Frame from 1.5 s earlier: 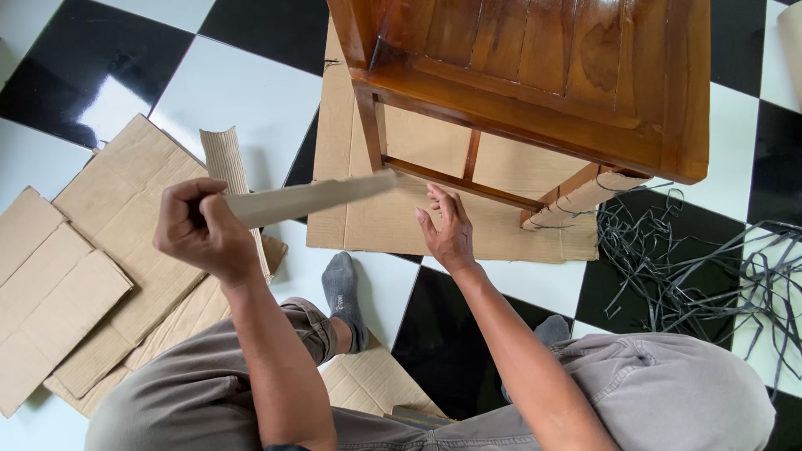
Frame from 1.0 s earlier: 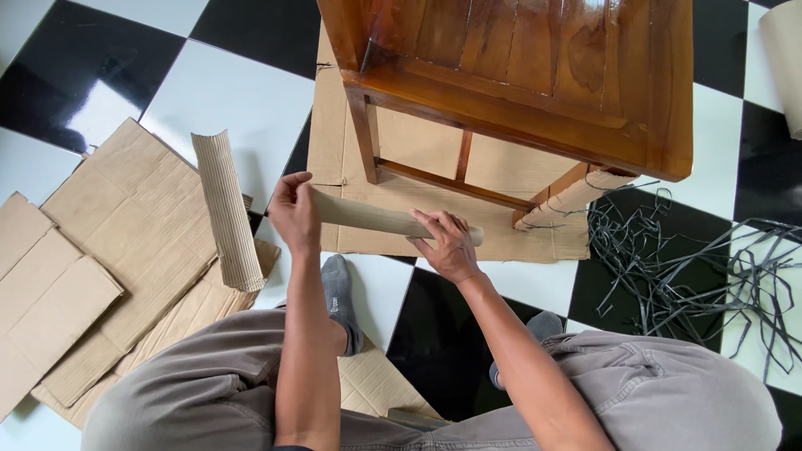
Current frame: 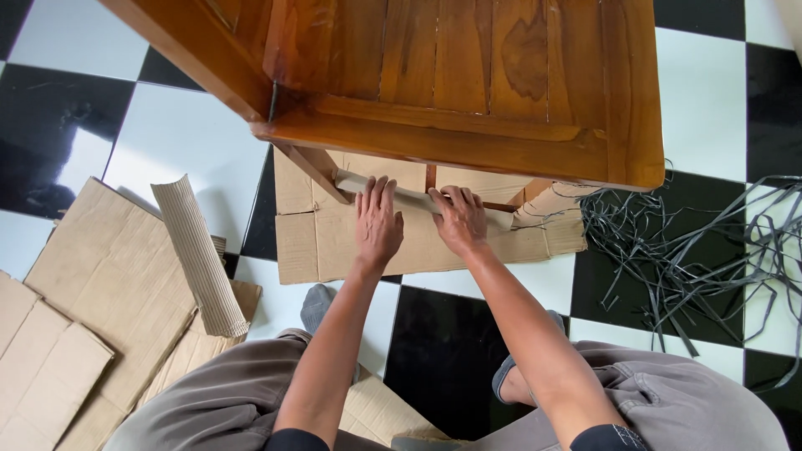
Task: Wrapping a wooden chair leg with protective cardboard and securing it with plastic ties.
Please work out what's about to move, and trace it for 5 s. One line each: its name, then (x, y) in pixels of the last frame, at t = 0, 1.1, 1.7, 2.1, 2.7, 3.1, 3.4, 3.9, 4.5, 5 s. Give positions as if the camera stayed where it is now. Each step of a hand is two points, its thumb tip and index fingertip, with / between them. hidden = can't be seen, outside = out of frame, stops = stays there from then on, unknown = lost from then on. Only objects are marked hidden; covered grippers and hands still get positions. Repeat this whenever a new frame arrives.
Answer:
curled corrugated cardboard strip: (420, 202) (421, 202) (422, 202) (424, 202) (426, 211) (433, 209) (420, 209) (432, 209) stops
black plastic tie: (614, 284) (614, 284) (614, 284) (614, 284) (614, 284) (614, 284) (614, 284) (614, 284) (592, 264) (494, 274)
left hand: (398, 217)/(394, 182) (394, 209)/(396, 191) (416, 211)/(399, 198) (417, 210)/(400, 200) (424, 217)/(404, 211) (425, 220)/(409, 188) (458, 231)/(460, 195) (497, 238)/(510, 208) (501, 227)/(511, 209) (490, 271)/(487, 277)
right hand: (435, 213)/(431, 192) (446, 215)/(441, 190) (446, 215)/(451, 202) (442, 211)/(452, 203) (446, 215)/(451, 206) (467, 218)/(477, 192) (491, 231)/(493, 215) (565, 281)/(574, 277) (567, 280)/(566, 279) (491, 280)/(489, 277)

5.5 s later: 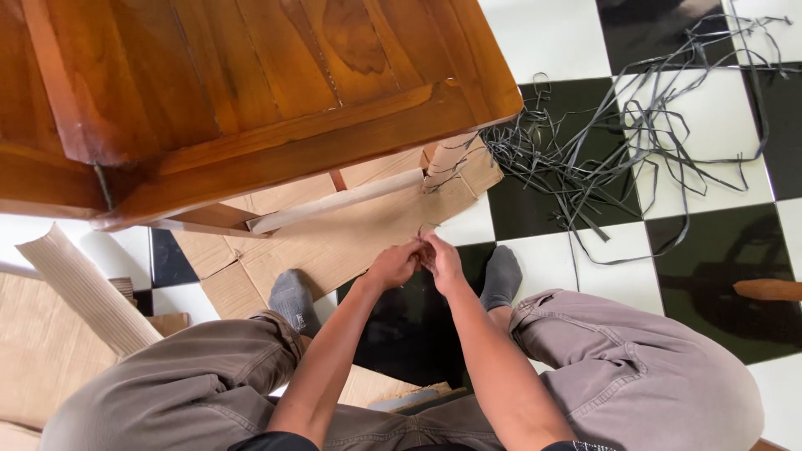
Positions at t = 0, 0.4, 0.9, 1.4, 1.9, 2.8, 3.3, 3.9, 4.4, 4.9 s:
curled corrugated cardboard strip: (338, 200) (338, 200) (338, 200) (331, 197) (334, 202) (321, 214) (324, 208) stops
black plastic tie: (421, 241) (429, 226) (405, 228) (412, 218) (411, 202) (391, 193) (393, 188) hidden hidden hidden
left hand: (416, 259)/(422, 260) (411, 269)/(416, 273) (409, 227)/(406, 231) (390, 197)/(393, 179) (391, 193)/(388, 183) (395, 192)/(386, 194) (398, 189)/(389, 191) (399, 186)/(391, 188) (397, 182)/(389, 184) (399, 180)/(392, 182)
right hand: (424, 232)/(420, 237) (421, 219)/(412, 225) (404, 232)/(404, 242) (423, 229)/(422, 237) (417, 212)/(417, 218) (391, 180)/(400, 193) (393, 192)/(390, 196) (393, 156)/(393, 169) (395, 152)/(395, 165) (397, 159)/(396, 171)

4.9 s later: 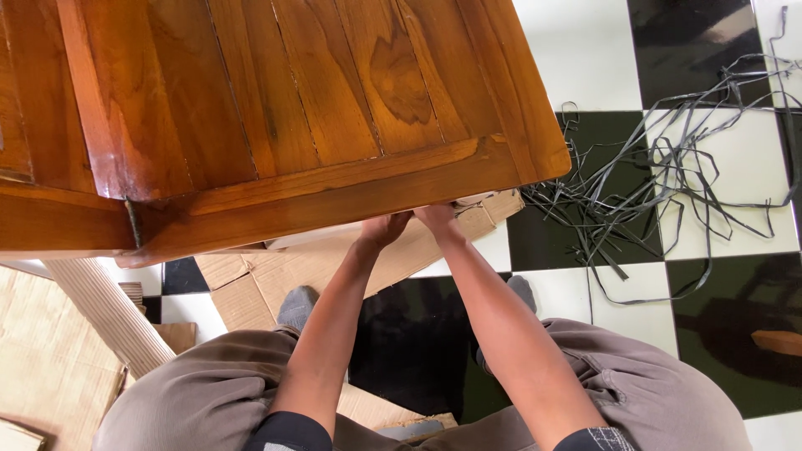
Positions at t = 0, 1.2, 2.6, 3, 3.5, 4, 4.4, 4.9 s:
left hand: (424, 210)/(415, 210) (419, 217)/(409, 214) (431, 220)/(426, 211) (426, 216)/(422, 210) (397, 214)/(414, 216) (407, 215)/(426, 215) (426, 219)/(416, 203) (419, 215)/(413, 205)
right hand: (422, 187)/(421, 199) (411, 227)/(421, 208) (426, 234)/(429, 236) (421, 231)/(425, 232) (426, 224)/(424, 222) (428, 223)/(436, 225) (430, 221)/(429, 219) (421, 226)/(419, 226)

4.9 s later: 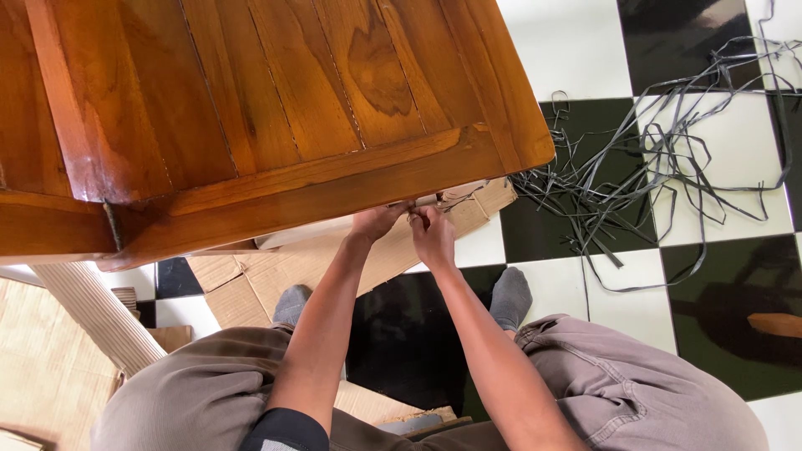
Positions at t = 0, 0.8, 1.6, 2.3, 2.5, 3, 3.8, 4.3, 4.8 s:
right hand: (414, 218)/(411, 218) (421, 209)/(418, 207) (425, 222)/(416, 218) (426, 222)/(419, 218) (425, 222)/(417, 217) (420, 212)/(419, 202) stops

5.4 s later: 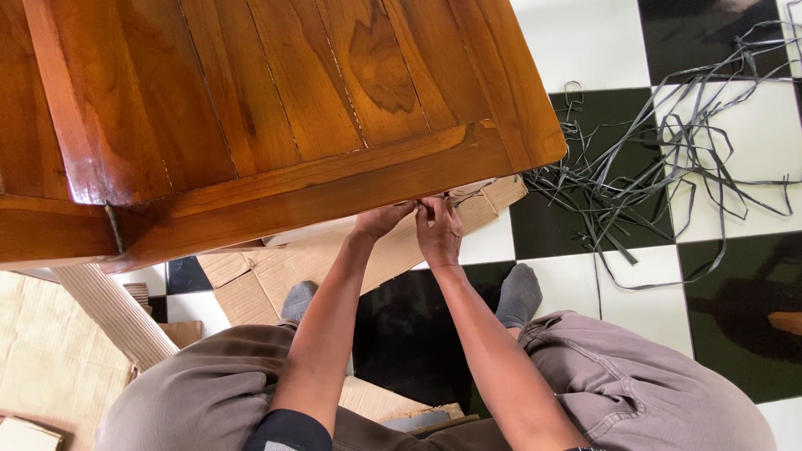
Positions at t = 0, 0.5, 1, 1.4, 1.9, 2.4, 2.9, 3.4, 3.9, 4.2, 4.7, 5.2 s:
curled corrugated cardboard strip: (345, 223) (344, 223) (343, 223) (344, 223) (343, 223) (344, 222) (345, 221) (345, 218) (347, 213) (358, 212) stops
left hand: (416, 205)/(413, 194) (412, 201)/(414, 202) (415, 204)/(414, 202) (418, 203)/(411, 204) (415, 203)/(404, 211) (414, 199)/(403, 209) (410, 197)/(400, 209) (412, 191)/(403, 204) (418, 205)/(415, 189) (440, 238)/(426, 204) (430, 280)/(421, 244) (434, 278)/(425, 244)
right hand: (421, 206)/(423, 204) (420, 207)/(419, 203) (417, 206)/(417, 203) (418, 207)/(418, 203) (416, 206)/(416, 203) (419, 208)/(419, 209) (418, 217)/(420, 221) (411, 225)/(412, 228) (433, 235)/(435, 239) (462, 238)/(462, 239) (504, 215)/(511, 210) (534, 168)/(536, 161)

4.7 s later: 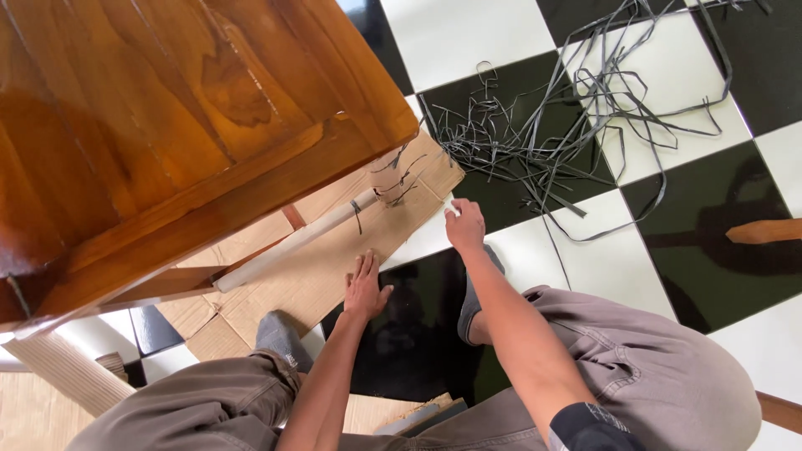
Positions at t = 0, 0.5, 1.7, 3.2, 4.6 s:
black plastic tie: hidden (473, 144) (382, 254) (355, 249) (334, 241)
left hand: (391, 290)/(376, 257) (393, 287)/(380, 256) (373, 264)/(375, 265) (316, 236)/(309, 224) (323, 209)/(313, 217)
right hand: (447, 211)/(453, 205) (468, 161)/(469, 154) (382, 285)/(378, 285) (356, 253)/(355, 253) (330, 243)/(330, 235)

